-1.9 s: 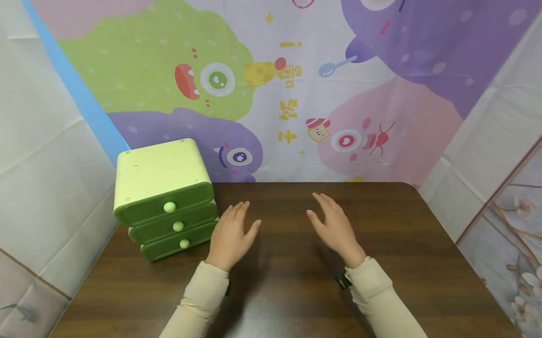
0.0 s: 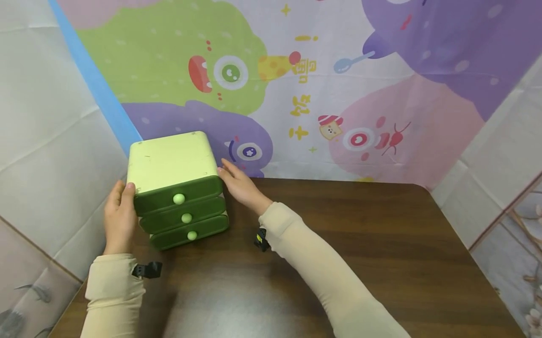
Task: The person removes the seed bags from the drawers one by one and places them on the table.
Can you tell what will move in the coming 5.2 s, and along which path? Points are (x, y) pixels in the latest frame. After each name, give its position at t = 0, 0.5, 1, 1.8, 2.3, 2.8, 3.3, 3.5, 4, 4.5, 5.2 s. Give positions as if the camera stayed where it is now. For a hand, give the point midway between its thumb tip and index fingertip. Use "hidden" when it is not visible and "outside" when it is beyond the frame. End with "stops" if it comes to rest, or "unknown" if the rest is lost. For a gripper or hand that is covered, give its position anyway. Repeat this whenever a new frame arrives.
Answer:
green three-drawer cabinet: (177, 188) (177, 188) (180, 188) (207, 190) (230, 191) (250, 193) (268, 194) (276, 195) (293, 196) (302, 199) (305, 199)
dark green drawer with round knob: (178, 195) (178, 196) (181, 196) (208, 200) (230, 202) (250, 204) (268, 206) (276, 207) (293, 210) (304, 212) (306, 212)
left hand: (128, 180) (132, 180) (136, 180) (165, 181) (189, 181) (211, 181) (228, 181) (237, 181) (254, 183) (264, 184) (265, 184)
right hand: (220, 163) (216, 164) (219, 165) (245, 170) (267, 175) (287, 179) (305, 182) (313, 184) (330, 187) (341, 189) (342, 187)

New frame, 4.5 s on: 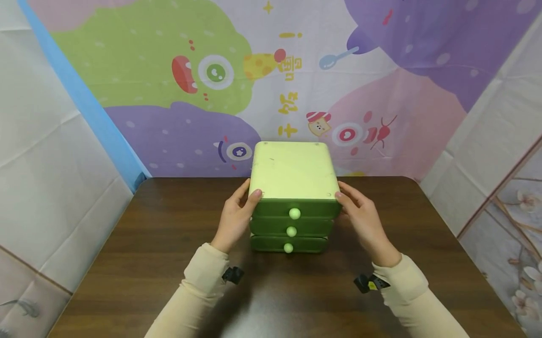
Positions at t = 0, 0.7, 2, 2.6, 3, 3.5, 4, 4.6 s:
left hand: (254, 183) (255, 183) (250, 191) (254, 207) (281, 216) (297, 217) stops

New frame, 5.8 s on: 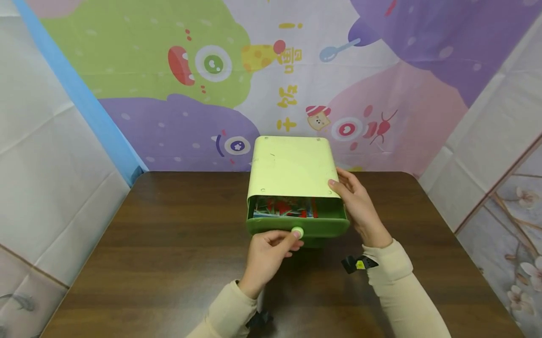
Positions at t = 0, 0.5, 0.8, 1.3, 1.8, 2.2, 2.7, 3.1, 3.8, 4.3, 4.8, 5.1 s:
dark green drawer with round knob: (297, 220) (299, 227) (300, 229) (299, 233) stops
left hand: (297, 230) (298, 249) (298, 254) (298, 260) (299, 265) (299, 257) (298, 264) (299, 265) (299, 266) (306, 287) (293, 254) (287, 221)

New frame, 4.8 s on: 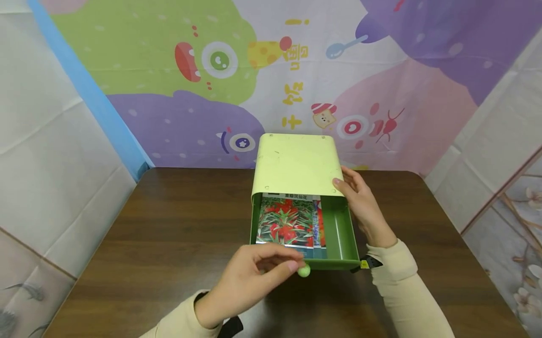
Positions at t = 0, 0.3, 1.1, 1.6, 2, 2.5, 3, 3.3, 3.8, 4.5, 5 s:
red flower seed bag: (285, 223) (285, 223) (285, 223) (285, 223) (285, 223) (285, 223) (285, 223) (304, 226) stops
left hand: (297, 257) (292, 225) (291, 218) (292, 217) (296, 219) (296, 217) (294, 219) (297, 222) (296, 223) (294, 214) (293, 202)

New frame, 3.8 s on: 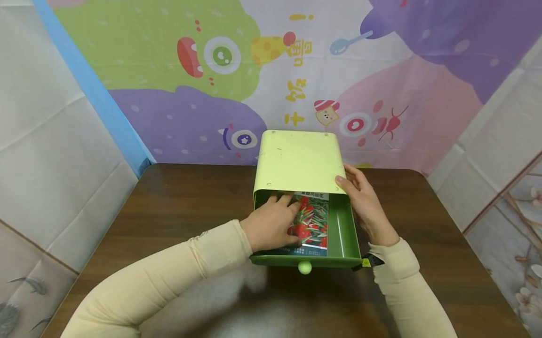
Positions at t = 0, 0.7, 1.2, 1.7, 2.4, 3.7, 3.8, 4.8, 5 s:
red flower seed bag: (311, 223) (312, 224) (313, 224) (317, 224) (319, 222) (287, 241) (284, 236) (198, 174) (192, 182)
left hand: (297, 220) (296, 211) (295, 199) (293, 208) (288, 212) (267, 225) (265, 222) (185, 179) (180, 185)

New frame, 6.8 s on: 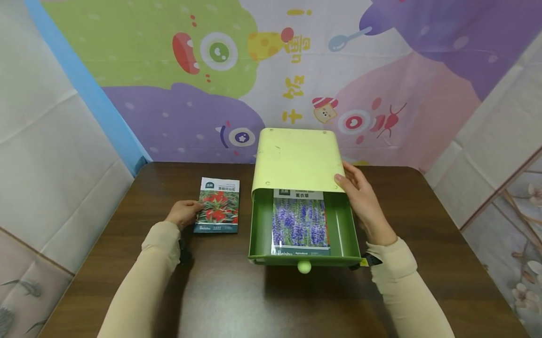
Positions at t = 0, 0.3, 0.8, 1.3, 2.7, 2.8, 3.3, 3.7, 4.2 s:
red flower seed bag: (218, 206) (221, 204) (223, 201) (228, 200) stops
left hand: (206, 204) (209, 204) (209, 202) (211, 201) (212, 201) (212, 201) (211, 201) (211, 197) (216, 175)

